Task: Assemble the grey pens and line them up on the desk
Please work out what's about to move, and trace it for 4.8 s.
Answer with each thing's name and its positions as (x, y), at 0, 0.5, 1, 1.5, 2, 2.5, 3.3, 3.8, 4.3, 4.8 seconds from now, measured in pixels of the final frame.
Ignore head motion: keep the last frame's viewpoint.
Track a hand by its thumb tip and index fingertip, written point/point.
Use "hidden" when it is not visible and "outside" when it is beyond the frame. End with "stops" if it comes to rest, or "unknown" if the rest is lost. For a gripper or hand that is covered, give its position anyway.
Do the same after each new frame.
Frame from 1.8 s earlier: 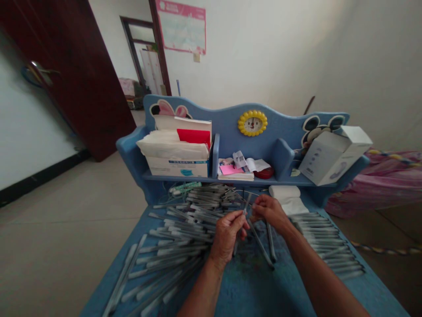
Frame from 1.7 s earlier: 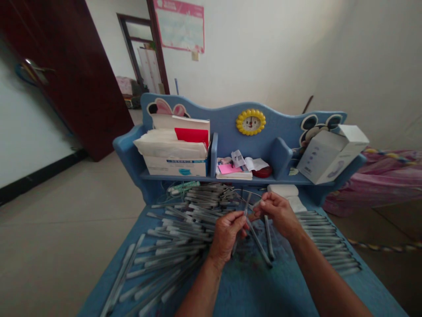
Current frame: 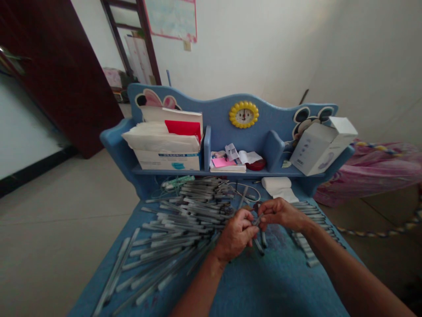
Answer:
grey pen: (253, 225) (256, 225) (257, 228) (260, 231) (260, 230) (275, 231) (305, 213) hidden hidden hidden
left hand: (257, 230)/(254, 224) (260, 231)/(258, 226) (258, 230)/(251, 242) (260, 236)/(255, 248) (258, 235)/(253, 246) (255, 236)/(256, 243) (252, 222)/(252, 226) (230, 208)/(231, 209) (228, 208)/(229, 209) (222, 206)/(224, 207)
right hand: (261, 222)/(261, 220) (264, 225)/(263, 227) (263, 226)/(263, 228) (267, 230)/(268, 236) (264, 230)/(265, 235) (299, 228)/(299, 235) (323, 218)/(319, 221) (322, 224)/(313, 225) (266, 234)/(264, 235) (248, 232)/(249, 232)

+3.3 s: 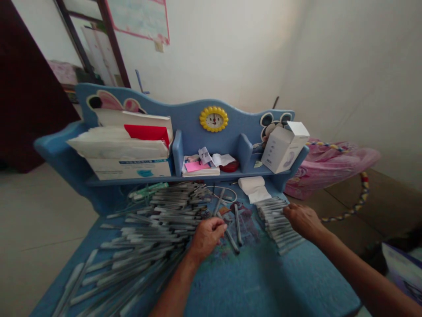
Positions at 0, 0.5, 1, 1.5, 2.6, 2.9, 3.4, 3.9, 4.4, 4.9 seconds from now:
grey pen: hidden hidden hidden hidden hidden hidden hidden (208, 201) (209, 216) (211, 216)
left hand: (226, 225)/(227, 230) (204, 214)/(206, 215) (202, 214)/(204, 215) (196, 213)/(199, 214) (190, 212)/(194, 213) (189, 212)/(192, 212) (189, 212)/(194, 213) (190, 213)/(194, 213) (202, 215)/(203, 215) (209, 220)/(214, 216)
right hand: (290, 213)/(288, 216) (290, 218)/(283, 220) (241, 235)/(240, 237) (224, 236)/(226, 236) (216, 198)/(214, 199) (215, 199)/(211, 200) (205, 197)/(208, 193) (218, 204)/(219, 207) (223, 228)/(224, 233) (223, 214)/(223, 221)

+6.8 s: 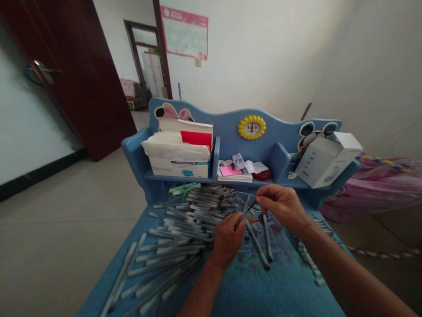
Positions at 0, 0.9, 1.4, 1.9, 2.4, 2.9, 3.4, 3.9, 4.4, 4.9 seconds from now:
grey pen: (240, 221) (237, 217) (246, 222) (257, 224) (256, 220) (245, 223) (245, 222) (243, 221) (240, 219) (238, 222)
left hand: (244, 221)/(246, 217) (240, 219)/(242, 216) (249, 224)/(251, 226) (257, 232)/(260, 228) (254, 226)/(257, 225) (245, 216)/(244, 219) (247, 217)/(246, 221) (247, 216)/(246, 219) (243, 216)/(243, 220) (242, 219)/(242, 221)
right hand: (256, 198)/(256, 200) (251, 213)/(251, 213) (262, 221)/(262, 220) (272, 220)/(269, 220) (273, 221)/(270, 220) (258, 241)/(258, 239) (256, 248)/(253, 244) (255, 245)/(252, 245) (258, 234)/(253, 235) (251, 238)/(249, 241)

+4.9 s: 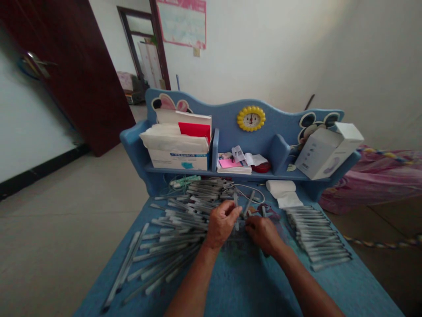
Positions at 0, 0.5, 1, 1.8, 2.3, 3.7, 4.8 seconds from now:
grey pen: (236, 211) (249, 215) (251, 219) (253, 221) (258, 224) (261, 225) (265, 218)
left hand: (240, 208)/(240, 211) (255, 220)/(256, 222) (258, 223)/(259, 226) (261, 225)/(264, 229) (260, 230)/(263, 235) (260, 233)/(260, 237) (257, 226)/(257, 230)
right hand: (249, 227)/(247, 229) (265, 210)/(266, 206) (274, 208)/(272, 202) (267, 212)/(267, 209) (271, 219)/(270, 217) (272, 222)/(276, 229) (272, 217)/(278, 228)

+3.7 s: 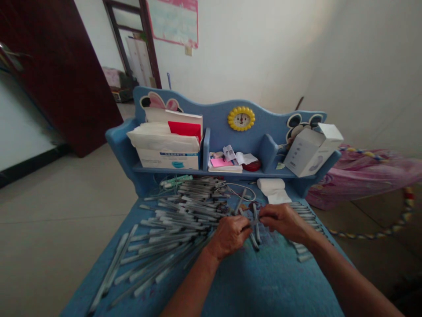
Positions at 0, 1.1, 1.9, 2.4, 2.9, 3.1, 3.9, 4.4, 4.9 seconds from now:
grey pen: (251, 223) (254, 216) (316, 227) (309, 231) (310, 233) hidden hidden hidden hidden
left hand: (250, 230)/(249, 234) (247, 224)/(247, 228) (253, 222)/(250, 221) (238, 213)/(238, 214) (224, 208)/(226, 207) (218, 206)/(221, 205) (212, 205)/(216, 205) (199, 200)/(200, 196) (192, 200)/(191, 193)
right hand: (261, 219)/(264, 226) (261, 214)/(266, 225) (327, 217)/(334, 231) (318, 217)/(322, 226) (321, 216)/(322, 224) (298, 214)/(302, 224) (228, 191)/(226, 193) (201, 197)/(202, 195) (195, 207)/(191, 200)

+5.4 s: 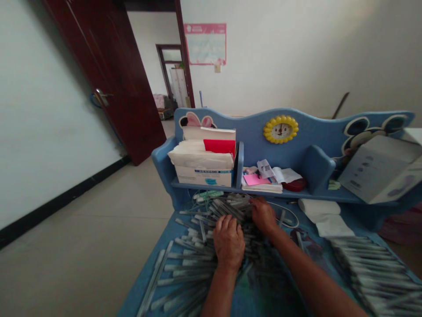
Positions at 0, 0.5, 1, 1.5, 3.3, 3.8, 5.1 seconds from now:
grey pen: hidden hidden (278, 228) (280, 273) (270, 273) (257, 237) (262, 258)
left hand: (236, 225)/(238, 220) (237, 225)/(239, 221) (257, 227)/(260, 227) (280, 261)/(282, 261) (268, 255)/(270, 255) (264, 245)/(262, 242) (258, 244)/(260, 245)
right hand: (255, 206)/(248, 202) (258, 207)/(254, 205) (297, 246)/(292, 245) (298, 307)/(291, 302) unknown

